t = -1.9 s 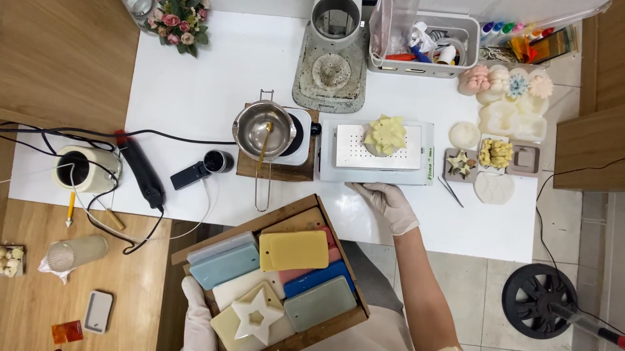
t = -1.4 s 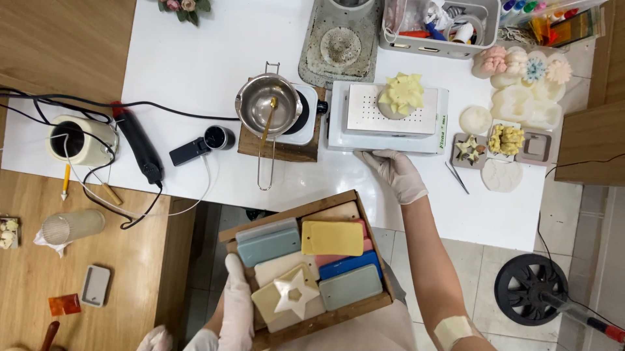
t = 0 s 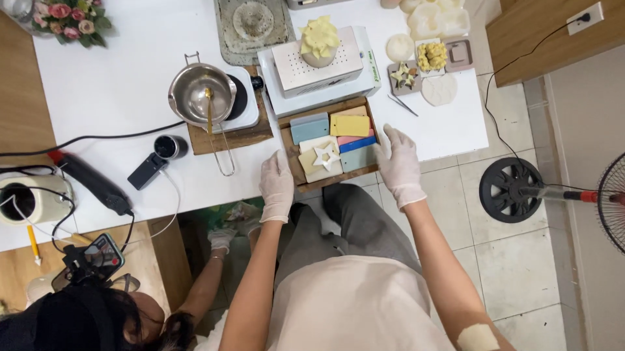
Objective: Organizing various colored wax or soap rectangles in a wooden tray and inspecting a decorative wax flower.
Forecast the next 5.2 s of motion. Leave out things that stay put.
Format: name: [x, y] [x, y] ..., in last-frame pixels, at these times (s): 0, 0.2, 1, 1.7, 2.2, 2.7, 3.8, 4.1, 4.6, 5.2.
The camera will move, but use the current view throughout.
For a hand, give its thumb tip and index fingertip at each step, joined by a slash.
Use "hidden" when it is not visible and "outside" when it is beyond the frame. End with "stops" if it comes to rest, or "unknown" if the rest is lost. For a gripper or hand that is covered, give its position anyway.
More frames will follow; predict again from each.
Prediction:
white wax star: [326, 157] [326, 157] [326, 157] [326, 157] [327, 165] [449, 94] [441, 90] stops
yellow wax rectangle: [350, 126] [350, 126] [352, 138] [292, 191] [291, 183] [300, 185] [291, 193] [287, 189] [302, 167] [302, 190]
tan wax rectangle: [315, 161] [315, 161] [315, 161] [315, 161] [315, 161] [315, 161] [324, 162] [324, 161] [320, 148] [368, 120]
white wax rectangle: [316, 145] [316, 145] [316, 145] [316, 145] [316, 145] [316, 145] [316, 145] [318, 154] [314, 163] [362, 135]
left hand: [283, 160]/[280, 153] [288, 165]/[289, 167] [343, 146]/[319, 143] [269, 175]/[271, 167] [270, 164]/[275, 155] [278, 167]/[286, 159] [267, 182]/[280, 173] [261, 177]/[274, 166] [276, 156]/[296, 138] [282, 173]/[285, 169]
right hand: [376, 149]/[388, 128] [358, 142]/[360, 111] [359, 150]/[358, 135] [338, 174]/[311, 156] [330, 175]/[320, 166] [438, 110]/[455, 97] [339, 175]/[333, 138] [337, 173]/[331, 151] [329, 151]/[321, 154] [368, 123]/[367, 125]

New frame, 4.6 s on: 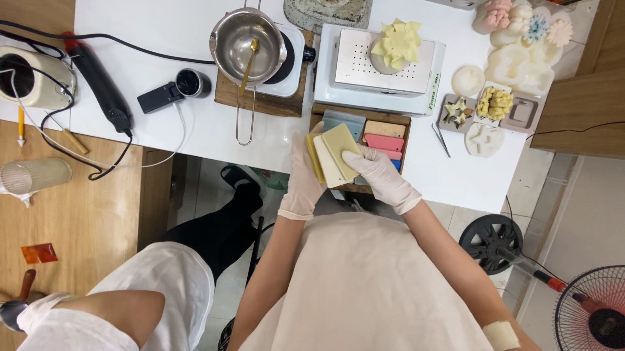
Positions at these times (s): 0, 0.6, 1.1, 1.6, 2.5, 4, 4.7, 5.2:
yellow wax rectangle: [314, 158] [303, 176] [319, 172] [331, 172] [299, 186] [297, 190] [318, 145] [316, 136]
tan wax rectangle: [343, 149] [399, 140] [393, 138] [331, 160] [299, 187] [299, 183] [322, 140] [321, 131]
white wax rectangle: [329, 163] [388, 151] [389, 138] [396, 141] [396, 129] [415, 151] stops
left hand: [294, 136]/[321, 123] [291, 151]/[295, 145] [306, 153]/[305, 142] [323, 153]/[323, 139] [303, 171]/[293, 155] [295, 177]/[279, 162] [324, 130]/[320, 119] [322, 119]/[320, 110]
right hand: [350, 155]/[339, 152] [401, 142]/[398, 140] [390, 148]/[398, 138] [340, 175]/[343, 174] [372, 147]/[388, 127] [338, 144]/[360, 114] [351, 139]/[366, 112] [353, 131]/[364, 115]

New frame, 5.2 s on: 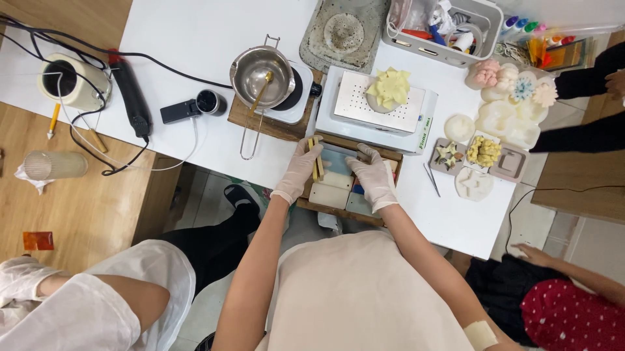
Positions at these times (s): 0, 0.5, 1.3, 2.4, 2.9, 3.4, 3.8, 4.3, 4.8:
yellow wax rectangle: [313, 160] [306, 169] [295, 191] [310, 196] [310, 195] [314, 195] [313, 199] [311, 211] [287, 212]
tan wax rectangle: [319, 157] [312, 167] [302, 186] [314, 192] [316, 190] [319, 191] [318, 195] [317, 211] [292, 209]
teal wax rectangle: [338, 161] [332, 163] [338, 175] [320, 189] [325, 185] [323, 186] [312, 177] [325, 200] [301, 201]
gray wax rectangle: [341, 149] [335, 158] [323, 179] [336, 173] [337, 171] [328, 178] [316, 175] [337, 201] [297, 204]
left hand: [320, 145]/[320, 138] [312, 156]/[310, 145] [297, 176]/[288, 157] [313, 179]/[307, 162] [311, 178]/[306, 164] [315, 178]/[309, 162] [314, 178]/[306, 158] [312, 180]/[316, 167] [297, 190]/[290, 174]
right hand: [347, 159]/[359, 146] [337, 172]/[340, 156] [346, 156]/[321, 152] [348, 167]/[336, 163] [349, 162]/[336, 165] [339, 176]/[333, 163] [325, 193]/[324, 163] [334, 234]/[321, 174] [384, 184]/[402, 155]

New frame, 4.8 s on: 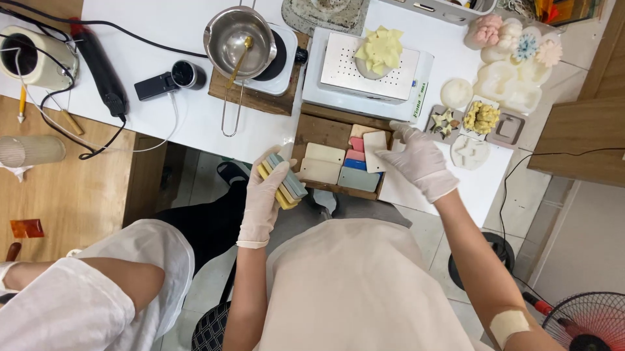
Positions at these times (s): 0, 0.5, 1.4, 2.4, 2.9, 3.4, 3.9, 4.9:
yellow wax rectangle: [274, 188] [273, 187] [261, 191] [289, 187] [299, 176] [301, 182] [296, 182] [291, 182]
tan wax rectangle: [279, 184] [277, 183] [265, 188] [293, 183] [304, 172] [306, 178] [300, 178] [295, 178]
white wax rectangle: [375, 151] [372, 143] [321, 132] stops
teal wax rectangle: [288, 175] [283, 175] [271, 179] [300, 174] [325, 141] [325, 141] [325, 141] [320, 144]
gray wax rectangle: [284, 179] [281, 179] [268, 183] [296, 179] [308, 171] [311, 176] [304, 172] [299, 172]
sage green wax rectangle: [358, 179] [358, 179] [358, 179] [358, 179] [350, 174] [342, 168] [320, 166] [314, 172]
left hand: [283, 165]/[276, 148] [277, 163]/[263, 149] [264, 167]/[261, 154] [295, 166]/[287, 147] [307, 156]/[301, 143] [308, 164]/[303, 145] [301, 162]/[295, 142] [297, 164]/[286, 145]
right hand: [376, 154]/[394, 122] [364, 158]/[388, 121] [359, 134]/[361, 124] [352, 182]/[361, 161] [354, 181]/[353, 162] [346, 167]/[346, 157] [320, 165]/[313, 155] [315, 165]/[321, 143]

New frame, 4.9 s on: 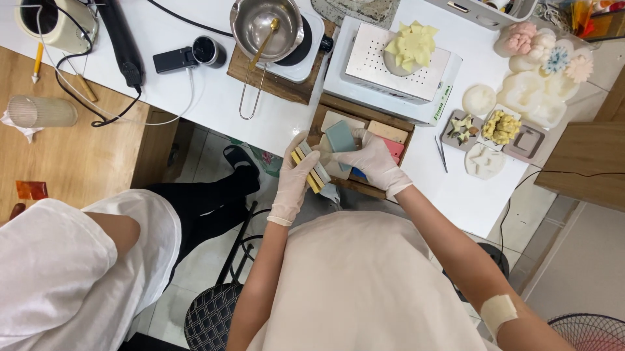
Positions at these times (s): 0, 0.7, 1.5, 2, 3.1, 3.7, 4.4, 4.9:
yellow wax rectangle: [307, 173] [317, 178] [307, 178] [308, 176] [310, 178] [320, 182] [296, 183] [270, 184]
tan wax rectangle: [311, 169] [322, 174] [311, 175] [312, 173] [315, 174] [325, 178] [300, 179] [273, 180]
teal wax rectangle: [341, 137] [333, 167] [322, 169] [323, 167] [326, 168] [335, 172] [308, 170] [278, 169]
gray wax rectangle: [316, 164] [327, 171] [316, 172] [318, 170] [321, 171] [330, 175] [304, 175] [276, 175]
sage green wax rectangle: [335, 164] [338, 167] [329, 168] [329, 166] [331, 168] [339, 171] [311, 169] [278, 168]
dark blue wax rectangle: [359, 175] [359, 175] [359, 175] [377, 169] [382, 171] [347, 168] [314, 167] [277, 164]
left hand: [316, 155]/[306, 135] [330, 158]/[325, 139] [322, 159]/[314, 142] [325, 160]/[315, 140] [328, 164]/[317, 141] [336, 168]/[331, 143] [311, 160]/[302, 142] [280, 158]/[270, 142]
right hand: [334, 158]/[341, 137] [350, 172]/[341, 161] [378, 185]/[380, 155] [374, 182]/[377, 156] [374, 177]/[375, 168] [346, 170]/[345, 159] [356, 153]/[355, 139] [329, 165]/[333, 134]

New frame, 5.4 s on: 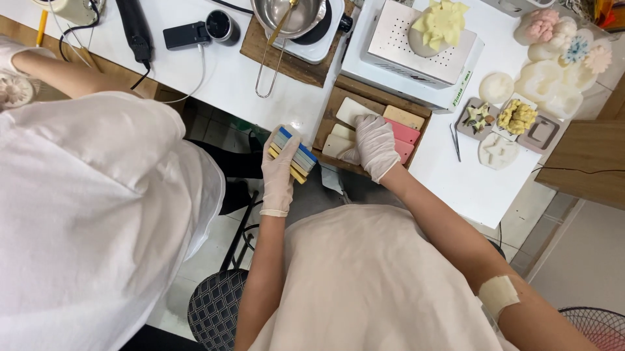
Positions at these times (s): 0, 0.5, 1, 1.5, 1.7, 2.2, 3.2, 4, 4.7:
yellow wax rectangle: [287, 168] [285, 168] [287, 163] [311, 149] [333, 139] [355, 121] [366, 144] [371, 145] hidden
tan wax rectangle: [289, 163] [288, 163] [290, 159] [314, 146] [336, 135] hidden hidden hidden hidden
white wax rectangle: [356, 113] [348, 120] [337, 140] [353, 149] [394, 150] [432, 158] [425, 157] [429, 159] [446, 197]
teal wax rectangle: [295, 152] [293, 152] [297, 150] [320, 135] [342, 125] [362, 110] [362, 116] [372, 116] [363, 119]
gray wax rectangle: [292, 158] [290, 158] [293, 154] [317, 141] [338, 130] [358, 114] [362, 126] [373, 129] hidden
sage green wax rectangle: [297, 150] [295, 151] [299, 148] [323, 134] [345, 124] hidden hidden hidden hidden
dark blue wax rectangle: [299, 145] [297, 146] [301, 142] [324, 129] [346, 119] [370, 110] [365, 107] [376, 107] [366, 110]
cream wax rectangles: [340, 142] [337, 145] [330, 153] [345, 160] [377, 164] [409, 170] [401, 168] [403, 168] [418, 193]
left hand: [296, 141]/[280, 128] [296, 141]/[280, 128] [300, 139]/[284, 124] [321, 122]/[306, 117] [347, 114]/[326, 110] [369, 104]/[339, 108] [348, 115]/[323, 109] [387, 149]/[375, 105] [379, 137]/[388, 112]
right hand: [345, 159]/[363, 126] [341, 161]/[363, 99] [341, 162]/[350, 129] [361, 159]/[362, 138] [382, 163]/[398, 143] [416, 167]/[428, 155] [411, 165]/[421, 153] [413, 166]/[425, 156] [449, 191]/[439, 177]

